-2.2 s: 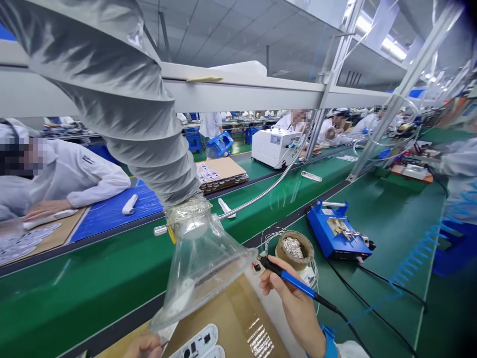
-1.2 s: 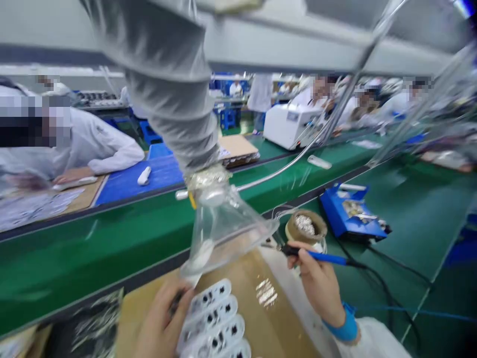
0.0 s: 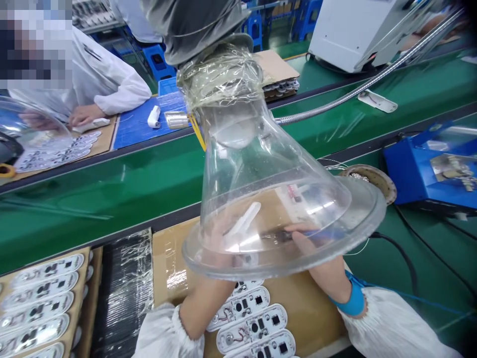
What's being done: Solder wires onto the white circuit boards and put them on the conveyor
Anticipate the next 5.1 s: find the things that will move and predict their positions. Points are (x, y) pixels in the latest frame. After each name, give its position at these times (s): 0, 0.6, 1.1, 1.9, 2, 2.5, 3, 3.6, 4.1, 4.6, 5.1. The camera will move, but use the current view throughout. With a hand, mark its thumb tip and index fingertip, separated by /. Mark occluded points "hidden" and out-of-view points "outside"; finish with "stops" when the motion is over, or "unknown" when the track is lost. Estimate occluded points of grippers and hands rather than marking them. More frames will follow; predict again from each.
blue soldering iron: (313, 233) (310, 235) (310, 235) (309, 236) (310, 236) (332, 237) (332, 241) (331, 241) (322, 244) stops
left hand: (239, 247)/(248, 239) (237, 248)/(248, 236) (237, 247)/(251, 229) (237, 248)/(251, 232) (237, 247)/(249, 231) (234, 247)/(242, 241) (242, 251)/(243, 256) (238, 239)/(239, 247) stops
right hand: (292, 230)/(286, 232) (288, 229)/(285, 234) (289, 229)/(287, 236) (286, 232)/(284, 235) (287, 231)/(284, 232) (298, 231)/(293, 231) (307, 233)/(300, 232) (303, 235)/(297, 234) (293, 238)/(290, 241) stops

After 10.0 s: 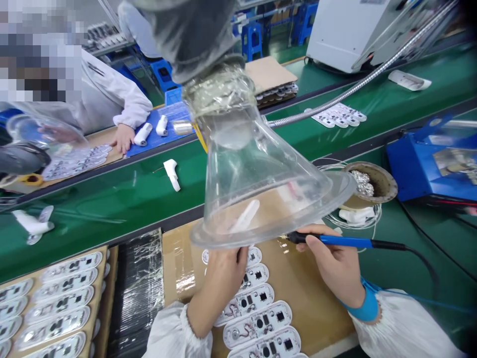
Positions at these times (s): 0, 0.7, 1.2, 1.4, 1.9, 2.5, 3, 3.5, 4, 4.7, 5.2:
blue soldering iron: (334, 241) (330, 240) (328, 239) (330, 240) (329, 238) (341, 236) (341, 237) (360, 239) (344, 249) (327, 251) (327, 252)
white plastic housing: (245, 218) (146, 146) stops
white plastic housing: (172, 174) (150, 183) (159, 177) (193, 215) (192, 247) (214, 217) (225, 209) (234, 222) (251, 234) (257, 224) (257, 223)
left hand: (243, 242)/(248, 246) (150, 172)/(143, 171) (166, 185)/(167, 184) (189, 229)/(197, 223) (202, 214)/(207, 217) (207, 230)/(216, 225) (213, 222)/(223, 219) (209, 235)/(217, 227) (246, 254)/(248, 258) stops

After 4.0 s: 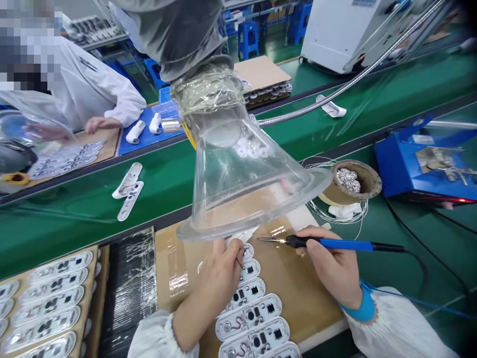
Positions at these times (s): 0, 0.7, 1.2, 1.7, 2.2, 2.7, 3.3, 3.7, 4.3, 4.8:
blue soldering iron: (329, 244) (314, 246) (314, 246) (314, 246) (315, 246) (329, 246) (326, 245) (329, 244) (333, 241) (331, 240)
white plastic housing: (242, 231) (248, 221) (248, 221) (248, 220) (248, 219) (242, 231) (240, 233) (238, 235) (238, 233) (243, 231)
left hand: (238, 250)/(240, 255) (236, 253)/(243, 256) (237, 253)/(243, 256) (237, 254)/(242, 257) (238, 252)/(243, 255) (233, 256)/(241, 246) (220, 256)/(234, 247) (213, 248)/(232, 241) (225, 258)/(235, 254) (236, 251)/(241, 257)
right hand: (306, 238)/(299, 236) (290, 243)/(284, 244) (289, 245)/(284, 244) (289, 243)/(284, 242) (290, 243)/(284, 242) (302, 239)/(295, 238) (303, 240)/(297, 239) (307, 239)/(302, 236) (310, 234)/(302, 232) (310, 234)/(301, 232)

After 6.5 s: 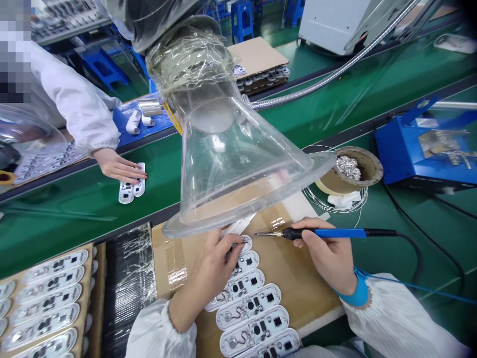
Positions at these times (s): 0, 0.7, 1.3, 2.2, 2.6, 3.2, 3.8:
blue soldering iron: (326, 233) (325, 233) (325, 232) (317, 239) (316, 241) (319, 237) (315, 236)
right hand: (301, 229)/(294, 228) (301, 229)/(294, 229) (300, 229)/(294, 228) (291, 238)/(285, 238) (290, 239)/(284, 239) (293, 236)/(287, 236) (289, 235)/(283, 235)

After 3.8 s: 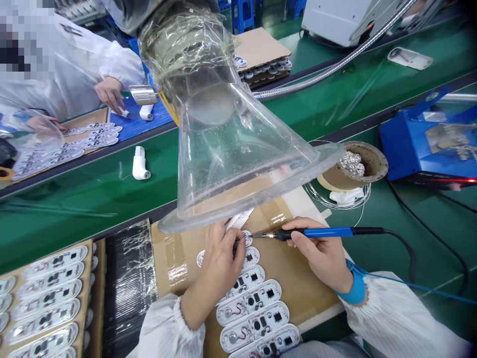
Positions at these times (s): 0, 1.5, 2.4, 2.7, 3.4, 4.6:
blue soldering iron: (316, 233) (320, 233) (318, 237) (318, 238) (329, 227) (329, 225)
white plastic housing: (238, 219) (240, 219) (248, 216) (248, 215) (249, 215) (142, 163)
left hand: (240, 238)/(243, 242) (239, 239)/(243, 245) (235, 240)/(243, 244) (234, 240)/(242, 245) (232, 242)/(242, 245) (169, 187)/(167, 176)
right hand: (290, 231)/(284, 232) (294, 231)/(287, 231) (292, 235)/(285, 236) (292, 236)/(285, 235) (305, 224)/(298, 225) (311, 219)/(303, 219)

